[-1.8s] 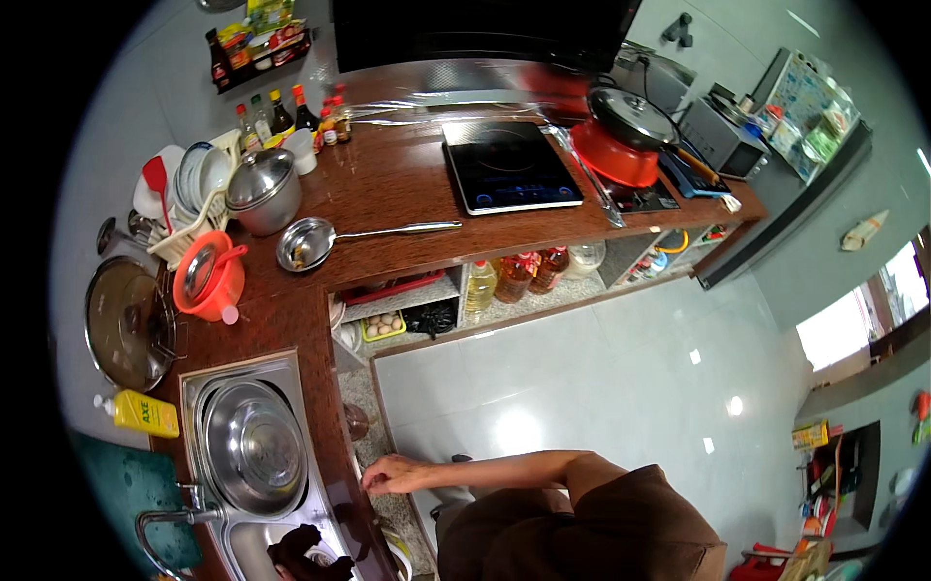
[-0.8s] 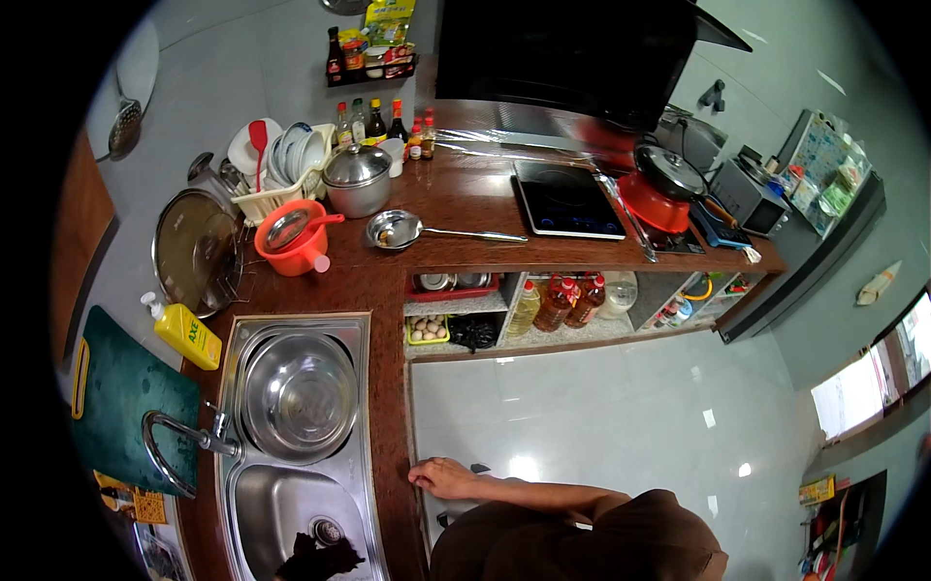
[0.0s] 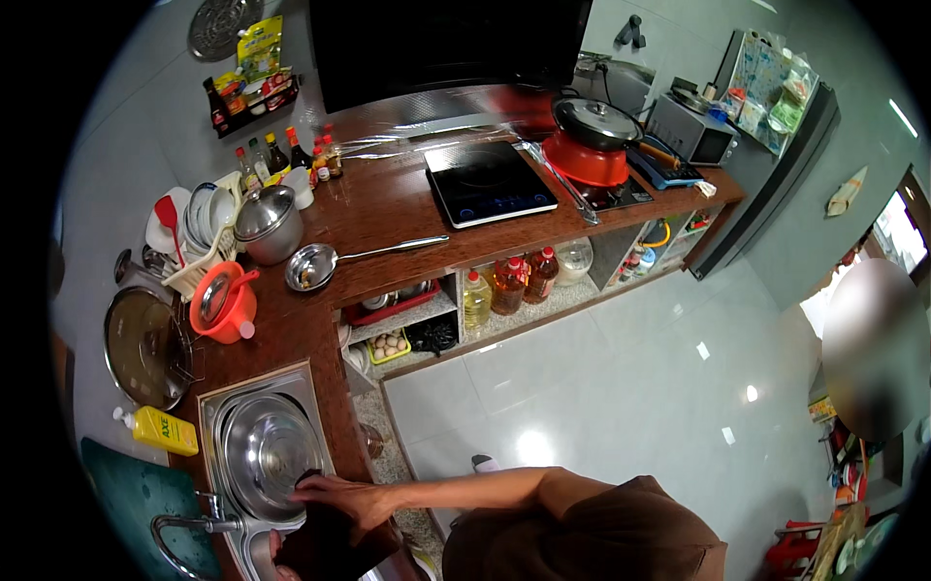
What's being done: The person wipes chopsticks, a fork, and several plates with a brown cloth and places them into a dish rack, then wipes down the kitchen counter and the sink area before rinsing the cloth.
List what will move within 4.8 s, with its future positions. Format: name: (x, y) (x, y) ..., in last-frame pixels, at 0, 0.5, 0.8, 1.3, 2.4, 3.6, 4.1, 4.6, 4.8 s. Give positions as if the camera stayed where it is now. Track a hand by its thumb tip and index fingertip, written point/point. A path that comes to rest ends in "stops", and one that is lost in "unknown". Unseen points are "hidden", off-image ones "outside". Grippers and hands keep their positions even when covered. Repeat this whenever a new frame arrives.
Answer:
brown cloth: (329, 540) (334, 545) outside outside outside outside (278, 574) (276, 562) (269, 559)
left hand: (293, 572)/(285, 559) (268, 562)/(270, 540) outside outside (260, 580)/(267, 577) outside outside (275, 577)/(277, 579) (266, 575)/(268, 576)
right hand: (360, 545)/(301, 503) (375, 527)/(364, 518) (346, 539)/(338, 541) outside (199, 481)/(205, 480) (265, 574)/(272, 575) (253, 561)/(259, 563) (257, 553)/(258, 555) (242, 540)/(242, 543)

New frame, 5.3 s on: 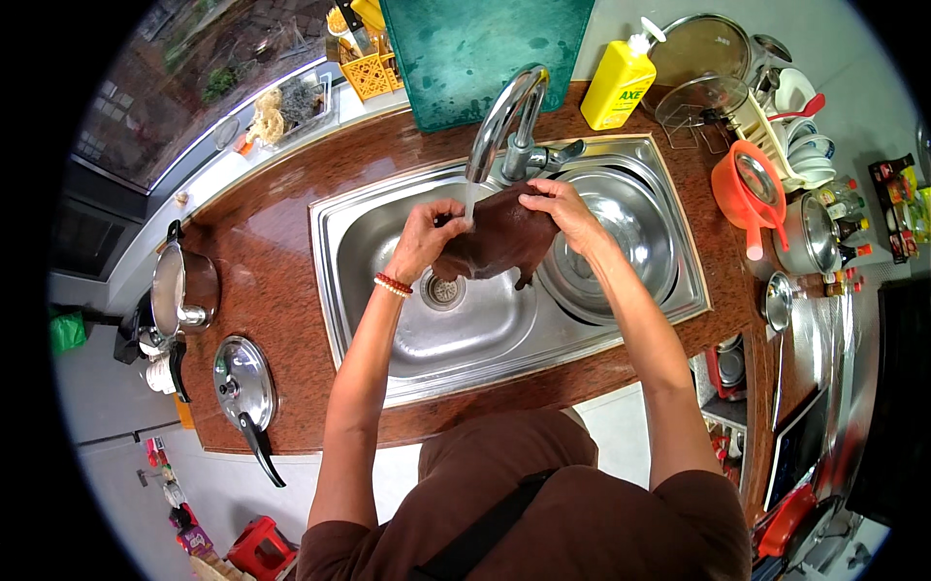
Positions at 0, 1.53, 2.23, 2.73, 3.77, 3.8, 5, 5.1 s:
brown cloth: (495, 237) (460, 255) (428, 273) (473, 253) (455, 259) (456, 262) (483, 275) (478, 273)
left hand: (468, 222)/(465, 228) (424, 236)/(440, 234) (458, 277)/(452, 273) (423, 262)/(455, 253) (456, 256)/(449, 243) (460, 257)/(451, 243) (469, 256)/(494, 261) (477, 279)/(490, 271)
right hand: (521, 200)/(514, 195) (445, 237)/(446, 239) (420, 274)/(435, 276) (435, 264)/(446, 266) (466, 286)/(460, 250) (460, 286)/(450, 257) (487, 253)/(471, 250) (496, 246)/(480, 232)

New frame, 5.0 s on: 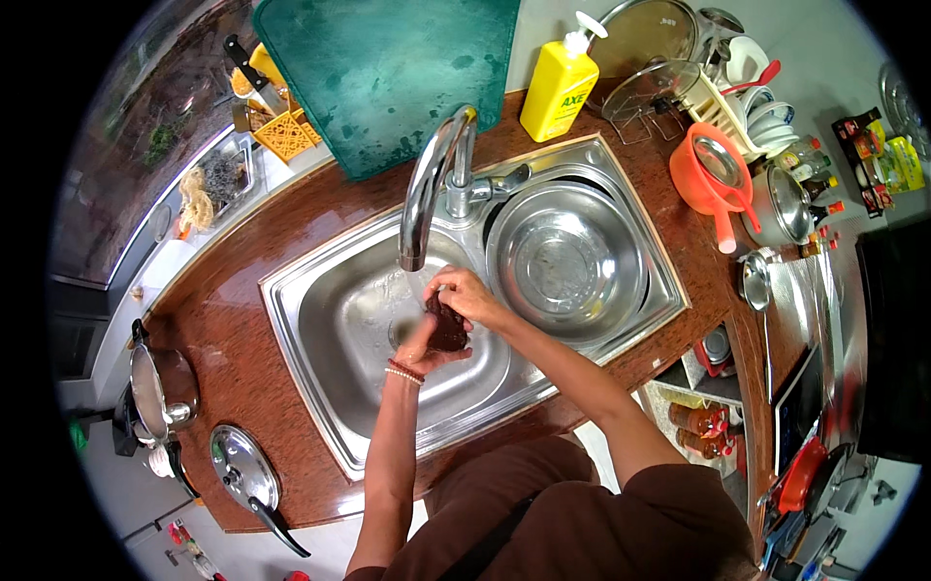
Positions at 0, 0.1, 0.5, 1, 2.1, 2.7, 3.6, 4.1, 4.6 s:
brown cloth: (447, 327) (441, 326) (439, 348) (426, 381) (430, 361) (430, 352) (430, 340) (396, 367) (460, 357)
left hand: (428, 313)/(456, 308) (441, 334)/(453, 321) (441, 350)/(452, 343) (433, 401)/(437, 395) (420, 363)/(422, 380) (435, 363)/(427, 362) (425, 341)/(409, 337) (414, 372)/(393, 361) (481, 378)/(454, 340)
right hand: (447, 302)/(430, 303) (454, 293)/(435, 282) (483, 202)/(515, 162) (424, 376)/(400, 371) (433, 378)/(409, 395) (428, 354)/(426, 349) (441, 365)/(428, 332) (424, 350)/(424, 336) (471, 356)/(454, 337)

